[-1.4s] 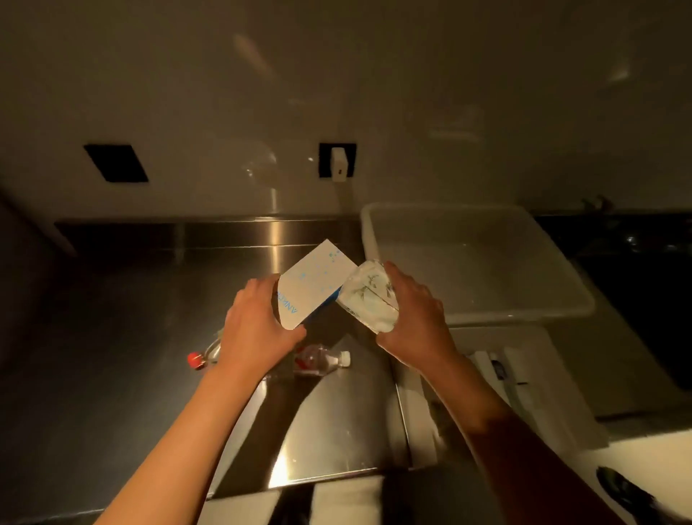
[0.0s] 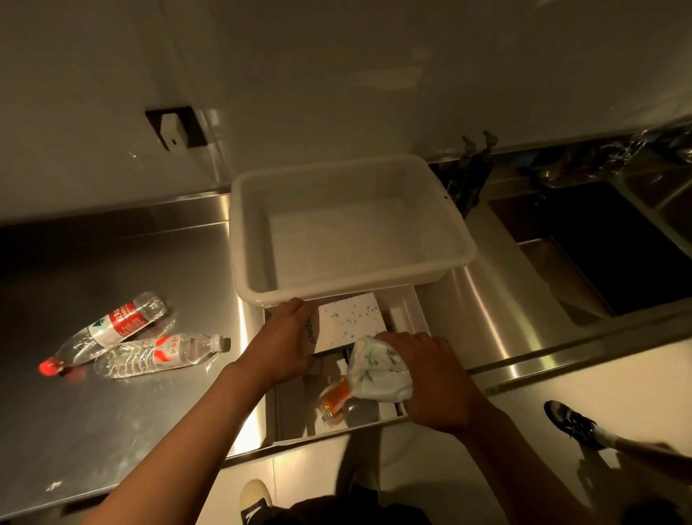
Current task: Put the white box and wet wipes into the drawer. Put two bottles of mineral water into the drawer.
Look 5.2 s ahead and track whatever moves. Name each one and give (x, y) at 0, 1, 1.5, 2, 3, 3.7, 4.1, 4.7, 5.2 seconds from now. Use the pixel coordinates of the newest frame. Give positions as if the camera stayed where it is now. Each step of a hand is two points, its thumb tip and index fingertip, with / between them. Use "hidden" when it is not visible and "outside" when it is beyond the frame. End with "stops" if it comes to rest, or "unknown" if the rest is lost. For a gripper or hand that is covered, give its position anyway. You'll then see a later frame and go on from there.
white Anker box: (346, 320) (336, 333) (341, 332) stops
pale green wet wipes pack: (381, 370) (318, 385) (314, 385) (323, 389) stops
red-capped water bottle: (108, 330) (108, 330) (108, 330) (108, 330) (135, 331) (138, 335) (134, 338) (115, 322) (189, 285)
white-capped ribbed water bottle: (160, 354) (160, 354) (160, 354) (160, 354) (146, 351) (162, 355) (161, 356) (153, 341) (233, 317)
left hand: (325, 356)/(321, 305) (279, 351)/(286, 324) (262, 350)/(269, 327) (203, 347)/(210, 326) (77, 322)/(76, 299) (109, 335)/(108, 313) (108, 341)/(108, 321) (96, 332)/(85, 299) (180, 300)/(172, 262)
right hand: (389, 396)/(377, 331) (325, 409)/(305, 346) (316, 420)/(299, 347) (234, 377)/(225, 304) (141, 365)/(146, 320) (159, 364)/(158, 330) (159, 363)/(154, 339) (159, 340)/(146, 319) (239, 323)/(213, 285)

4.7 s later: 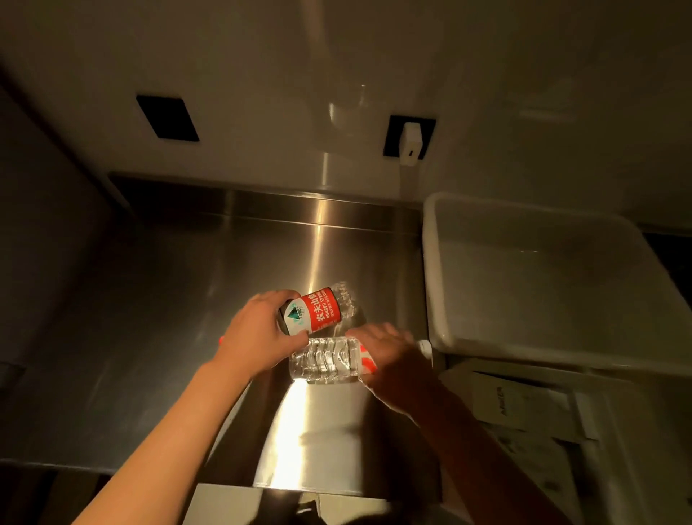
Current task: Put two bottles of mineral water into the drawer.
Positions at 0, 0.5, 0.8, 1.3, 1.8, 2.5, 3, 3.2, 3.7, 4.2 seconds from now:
red-capped water bottle: (294, 316) (410, 316) (491, 340) (557, 384) (555, 395) (547, 399) (552, 398) (552, 399) stops
white-capped ribbed water bottle: (351, 359) (438, 362) (494, 387) (537, 430) (515, 435) (502, 432) (488, 426) stops
left hand: (310, 336)/(300, 297) (429, 343)/(424, 297) (515, 369)/(511, 320) (581, 415)/(577, 364) (579, 424)/(574, 377) (529, 406)/(543, 384) (526, 405)/(537, 384) (522, 405)/(536, 384) (522, 403)/(532, 386) (505, 402)/(523, 393)
right hand: (365, 363)/(353, 336) (470, 383)/(462, 335) (541, 414)/(536, 366) (601, 458)/(593, 410) (574, 458)/(566, 414) (566, 462)/(555, 414) (541, 457)/(537, 411) (546, 464)/(544, 413) (547, 459)/(537, 413) (545, 471)/(539, 417)

